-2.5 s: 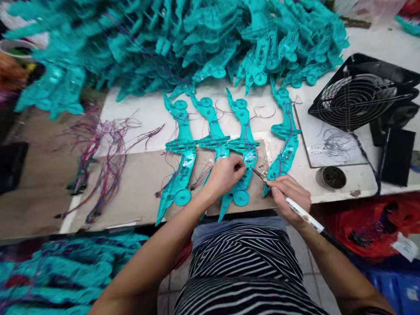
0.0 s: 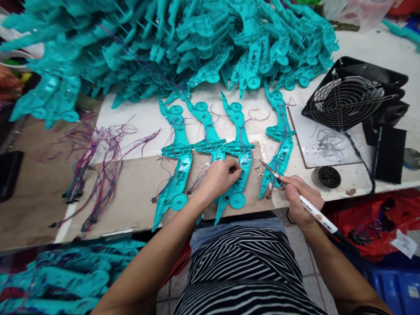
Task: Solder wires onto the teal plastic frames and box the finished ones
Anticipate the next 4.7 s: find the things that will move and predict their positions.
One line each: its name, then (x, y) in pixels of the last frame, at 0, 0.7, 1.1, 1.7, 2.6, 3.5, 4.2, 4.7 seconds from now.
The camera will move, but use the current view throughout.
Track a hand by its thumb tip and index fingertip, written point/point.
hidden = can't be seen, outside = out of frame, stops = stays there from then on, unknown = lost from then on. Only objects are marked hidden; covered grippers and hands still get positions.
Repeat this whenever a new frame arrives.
white-handled soldering iron: (301, 198) (308, 187) (309, 180) (320, 165) (335, 190) (320, 196) (307, 160) (303, 156)
left hand: (237, 171)/(239, 174) (239, 169)/(241, 168) (289, 169)/(276, 164) (286, 165)/(285, 171) (281, 153)/(279, 156) (277, 157)/(276, 159) (277, 156)/(276, 158) (282, 153)/(282, 153)
right hand: (286, 186)/(278, 178) (291, 179)/(294, 168) (297, 171)/(298, 162) (296, 156)/(307, 142) (318, 172)/(313, 165) (305, 181)/(298, 175) (291, 151)/(293, 141) (290, 148)/(291, 138)

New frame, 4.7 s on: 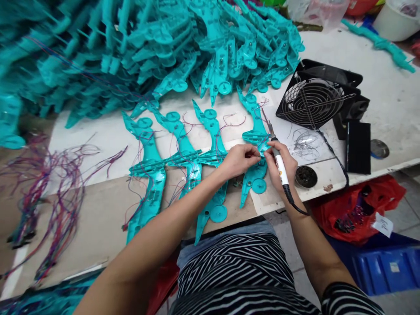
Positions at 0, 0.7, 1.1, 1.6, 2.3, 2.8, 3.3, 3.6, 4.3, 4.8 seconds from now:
white-handled soldering iron: (278, 160) (303, 192) (300, 192) (298, 192) (300, 192) (307, 191) (306, 191) (296, 186) (286, 176) (243, 195)
teal plastic frame: (259, 136) (259, 136) (259, 136) (259, 136) (259, 136) (259, 136) (259, 136) (259, 136) (267, 141) (220, 158)
left hand: (259, 159)/(259, 159) (260, 157)/(259, 158) (259, 157)/(258, 159) (259, 156)/(259, 158) (259, 156)/(259, 158) (260, 156)/(259, 158) (259, 157)/(259, 159) (258, 158)/(259, 159) (243, 196)/(236, 177) (223, 192)/(217, 178)
right hand: (266, 153)/(266, 143) (290, 175)/(282, 171) (287, 175)/(279, 171) (286, 176)/(278, 172) (286, 176)/(278, 171) (295, 176)/(292, 168) (294, 181)/(290, 168) (284, 172)/(281, 167) (276, 172)/(278, 160) (232, 192)/(235, 179)

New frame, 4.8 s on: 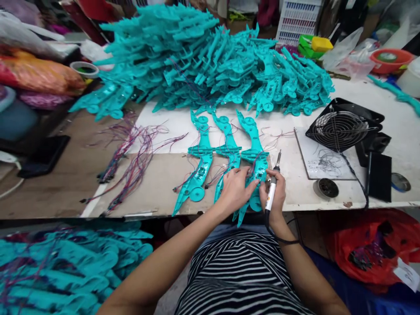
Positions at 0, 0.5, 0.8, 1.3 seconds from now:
white-handled soldering iron: (272, 186) (265, 192) (248, 185) (214, 181)
teal plastic frame: (204, 153) (204, 153) (204, 153) (194, 158)
teal plastic frame: (231, 151) (229, 150) (226, 155) (198, 156)
teal plastic frame: (253, 157) (242, 155) (229, 154) (199, 153)
teal plastic frame: (258, 155) (244, 151) (229, 151) (197, 150)
left hand: (257, 180)/(252, 169) (245, 184)/(242, 171) (232, 178)/(226, 164) (199, 177)/(195, 161)
right hand: (263, 182)/(269, 172) (247, 186)/(260, 178) (232, 181)/(246, 171) (198, 183)/(211, 168)

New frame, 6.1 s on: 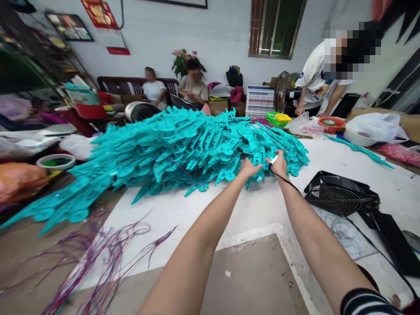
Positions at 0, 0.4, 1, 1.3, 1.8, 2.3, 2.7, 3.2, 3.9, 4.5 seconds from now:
white-handled soldering iron: (274, 161) (271, 166) (318, 263) outside (291, 212) (312, 230) outside (286, 292) (278, 293) (281, 281)
teal plastic frame: (255, 156) (254, 157) (267, 208) (227, 284) (211, 279) (197, 283) stops
teal plastic frame: hidden hidden (277, 205) (250, 259) (255, 270) (251, 262) (248, 260) (242, 263) (231, 261) (236, 255)
teal plastic frame: hidden hidden (287, 204) (283, 238) (266, 250) (266, 250) (266, 250) (263, 252) (259, 248) (267, 245)
teal plastic frame: hidden hidden hidden (280, 185) (280, 190) (302, 206) (306, 250) (295, 240) stops
left hand: (263, 166)/(251, 157) (267, 162)/(261, 161) (292, 255)/(275, 230) outside outside/(224, 309) outside/(267, 302) outside/(261, 297) outside/(257, 294) outside/(247, 294) outside/(248, 287)
right hand: (268, 159)/(274, 153) (263, 163)/(270, 157) (291, 249)/(302, 236) outside/(313, 304) (280, 210)/(284, 200) (323, 234)/(319, 215) (339, 303)/(329, 280) (273, 286)/(271, 270) (275, 286)/(271, 270) (273, 273)/(274, 262)

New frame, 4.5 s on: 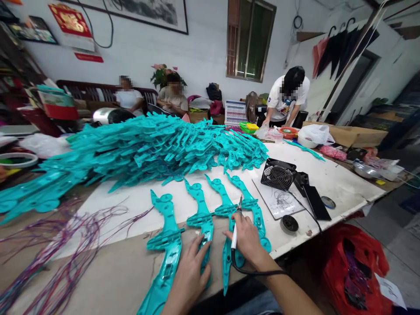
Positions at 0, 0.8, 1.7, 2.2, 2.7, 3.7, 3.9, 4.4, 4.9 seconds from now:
white-handled soldering iron: (236, 231) (244, 221) (235, 232) (235, 234) (235, 234) (238, 232) (245, 215) (153, 202) (141, 197)
teal plastic frame: (203, 220) (204, 213) (205, 209) stops
red and blue wires with small circuit board: hidden hidden (31, 297) outside outside outside outside (6, 197) (86, 203)
left hand: (204, 259)/(212, 241) (234, 260)/(227, 231) outside outside outside outside outside outside (60, 223)/(68, 218)
right hand: (230, 228)/(231, 220) (231, 221)/(236, 210) (222, 238)/(227, 222) (222, 237)/(226, 224) (224, 234)/(226, 224) (225, 228)/(230, 219) (227, 210)/(234, 201) (112, 216)/(139, 192) (104, 206)/(126, 189)

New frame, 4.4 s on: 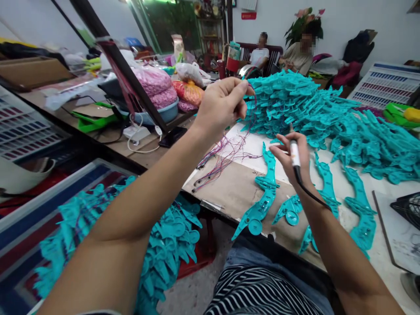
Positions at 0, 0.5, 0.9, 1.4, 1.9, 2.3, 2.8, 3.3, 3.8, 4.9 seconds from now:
white-handled soldering iron: (295, 153) (276, 143) (280, 147) (276, 152) (277, 156) (277, 158) (277, 162) (278, 164) (278, 167) (337, 185)
red and blue wires with small circuit board: (253, 107) (255, 130) (257, 150) (254, 152) (256, 154) (256, 157) (255, 158) (257, 159) (257, 159) (274, 162)
left hand: (246, 81)/(253, 95) (248, 136)/(251, 135) (252, 156)/(253, 160) (254, 156)/(252, 159) (255, 158)/(252, 161) (258, 159)/(252, 161) (260, 155)/(252, 160) (262, 160)/(255, 163) (260, 158)/(254, 162) (252, 163)/(249, 166)
right hand: (269, 147)/(285, 139) (258, 138)/(268, 132) (261, 145)/(271, 138) (257, 153)/(265, 144) (258, 159)/(267, 148) (258, 159)/(267, 150) (257, 160)/(268, 152) (259, 161)/(270, 153) (258, 162)/(269, 156) (307, 181)/(322, 170)

